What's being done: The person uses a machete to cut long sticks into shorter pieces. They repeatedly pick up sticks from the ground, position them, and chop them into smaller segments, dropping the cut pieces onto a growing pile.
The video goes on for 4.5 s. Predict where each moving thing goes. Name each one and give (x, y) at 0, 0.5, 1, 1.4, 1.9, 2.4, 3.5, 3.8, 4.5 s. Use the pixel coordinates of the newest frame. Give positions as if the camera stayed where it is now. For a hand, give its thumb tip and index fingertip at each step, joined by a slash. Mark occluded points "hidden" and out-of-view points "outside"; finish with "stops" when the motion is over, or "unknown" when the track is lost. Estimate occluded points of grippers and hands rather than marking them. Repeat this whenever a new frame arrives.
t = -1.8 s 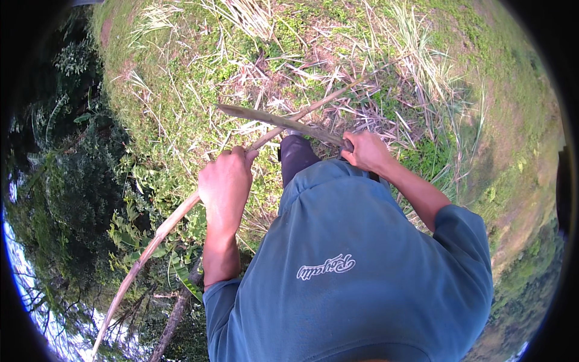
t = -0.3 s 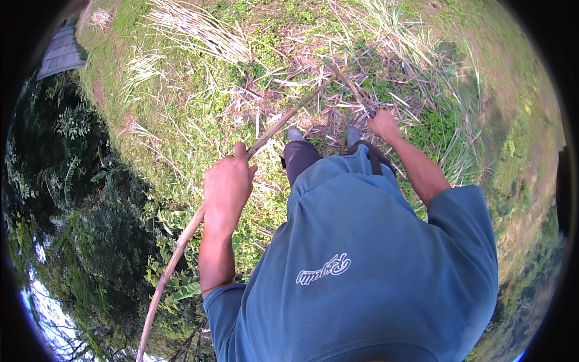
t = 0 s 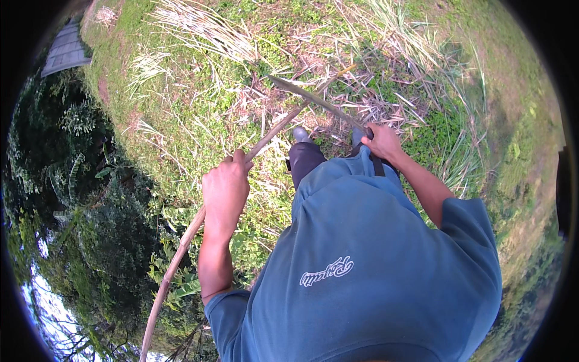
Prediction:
machete: (326, 105) (310, 120) (321, 109) (362, 95) (333, 84) (345, 78) (279, 85) (325, 69) (339, 104)
long cane stick: (244, 160) (246, 152) (256, 152) (269, 157) (284, 165) (277, 193) (212, 124) (227, 137) (244, 174)
left hand: (250, 163)/(239, 164) (246, 150)/(239, 161) (256, 149)/(251, 170) (267, 154)/(266, 170) (284, 160)/(281, 170) (229, 195)/(207, 187) (119, 258)/(139, 255) (130, 285)/(146, 277) (134, 295)/(142, 285)
right hand: (364, 137)/(370, 130) (357, 142)/(362, 135) (370, 136)/(375, 131) (362, 114)/(369, 117) (320, 105)/(322, 108) (327, 98)/(325, 100) (334, 120)/(340, 110) (363, 110)/(371, 107) (390, 134)/(395, 129)

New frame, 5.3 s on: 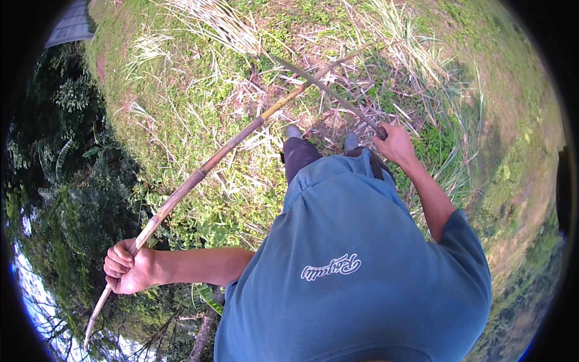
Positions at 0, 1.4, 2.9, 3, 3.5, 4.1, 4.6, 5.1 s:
machete: (333, 94) (349, 91) (303, 107) (330, 97) (306, 114) (326, 96) (312, 100) (347, 89)
long cane stick: (231, 145) (242, 149) (227, 143) (226, 148) (228, 142) (226, 133) (225, 130) (230, 139)
left hand: (108, 280)/(122, 277) (113, 285)/(125, 281) (115, 270)/(129, 271) (113, 272)/(128, 274) (111, 265)/(127, 271) (102, 268)/(122, 273) (94, 276)/(118, 280) (105, 311)/(124, 303)
right hand: (375, 137)/(382, 133) (386, 129)/(391, 126) (343, 138)/(350, 134) (351, 130)/(358, 127) (351, 143)/(356, 138) (352, 132)/(359, 131) (350, 133)/(358, 130) (376, 127)/(384, 127)

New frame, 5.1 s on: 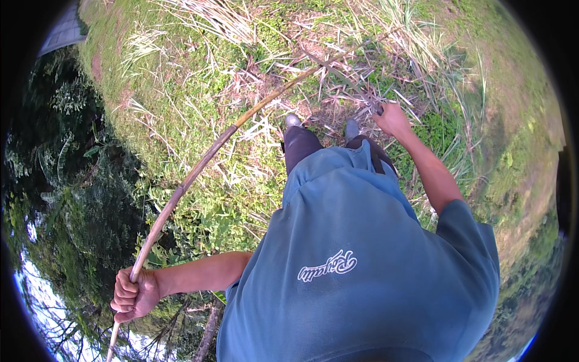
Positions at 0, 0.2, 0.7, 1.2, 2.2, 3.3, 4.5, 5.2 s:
machete: (344, 79) (344, 81) (317, 93) (357, 92) (188, 202) (227, 167) (294, 144) (234, 172)
long cane stick: (223, 138) (213, 130) (229, 156) (192, 142) (162, 238) (163, 228) (173, 241) (173, 236)
left hand: (114, 316)/(131, 306) (112, 310)/(120, 300) (104, 290)/(102, 286) (104, 281)/(116, 272) (136, 278)/(138, 265) (135, 295)/(133, 282) (143, 296)/(148, 286) (139, 296)/(137, 285)
right hand: (375, 117)/(383, 117) (370, 123)/(378, 121) (353, 129)/(361, 125) (373, 123)/(382, 126) (232, 228)/(241, 220) (272, 212)/(281, 205) (309, 180)/(322, 178) (276, 198)/(286, 194)

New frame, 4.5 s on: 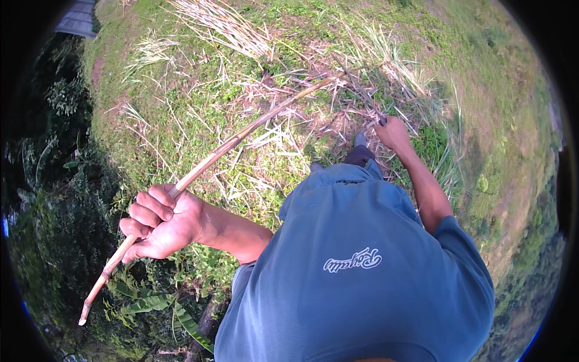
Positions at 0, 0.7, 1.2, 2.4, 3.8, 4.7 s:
machete: (362, 93) (291, 123) (285, 111) (365, 121) (323, 120) (267, 134)
long cane stick: (240, 137) (233, 141) (231, 125) (233, 128) (218, 114) (243, 114)
left hand: (124, 264)/(147, 233) (116, 262)/(121, 233) (98, 215)/(92, 197) (123, 162)/(110, 168) (126, 163)/(158, 142) (160, 175)/(195, 166)
right hand: (375, 127)/(383, 129) (340, 150)/(346, 149) (330, 149)/(336, 146) (365, 136)/(372, 138) (350, 153)/(357, 150) (341, 165)/(349, 161)

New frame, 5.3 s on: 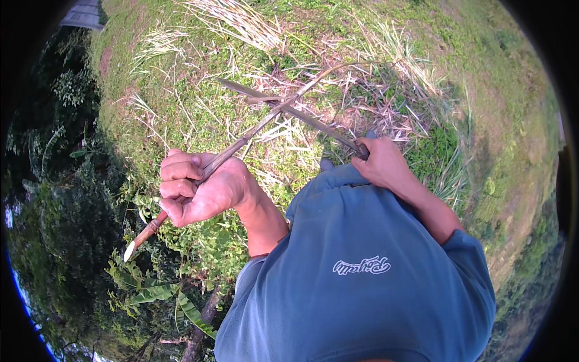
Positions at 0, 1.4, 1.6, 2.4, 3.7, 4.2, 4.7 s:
machete: (300, 115) (374, 109) (334, 128) (385, 117) (307, 141) (324, 112) (284, 119)
long cane stick: (258, 128) (273, 118) (280, 119) (285, 119) (296, 116) (297, 113) (262, 103)
left hand: (160, 201)/(191, 192) (117, 228)/(150, 208) (116, 221)/(150, 202) (114, 223)/(145, 208) (193, 167)/(224, 158) (178, 167)/(210, 165) (152, 157)/(179, 135)
right hand: (356, 162)/(364, 158) (404, 159)/(413, 160) (395, 176)/(403, 174) (399, 153)/(405, 156) (389, 184)/(394, 177) (377, 163)/(383, 162) (366, 176)/(373, 171)

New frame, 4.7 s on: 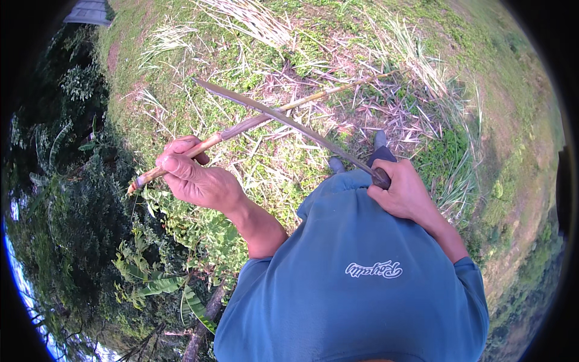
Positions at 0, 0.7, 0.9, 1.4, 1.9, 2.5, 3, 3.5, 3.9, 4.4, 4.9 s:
machete: (294, 125) (289, 115) (234, 168) (296, 101) (240, 182) (273, 178) (273, 173) (295, 155) (303, 148) (429, 16) hidden
long cane stick: (271, 114) (260, 134) (275, 124) (300, 119) (278, 138) (270, 148) (265, 148) (261, 148) (265, 148) hidden hidden
left hand: (160, 170)/(188, 145) (156, 171)/(165, 180) (148, 166)/(161, 178) (151, 171)/(161, 180) (178, 217)/(181, 197) (198, 224)/(199, 204) (189, 228)/(191, 211) (183, 219)/(187, 203) (184, 218)/(189, 201) unknown
right hand: (375, 186)/(382, 180) (345, 177)/(356, 172) (336, 209)/(347, 197) (358, 172)/(367, 166) (353, 210)/(362, 199) (371, 204)/(381, 193) (367, 201)/(373, 190) (378, 196)/(384, 187) (387, 188)/(395, 181) (423, 147)/(424, 152) (501, 175)/(499, 181)

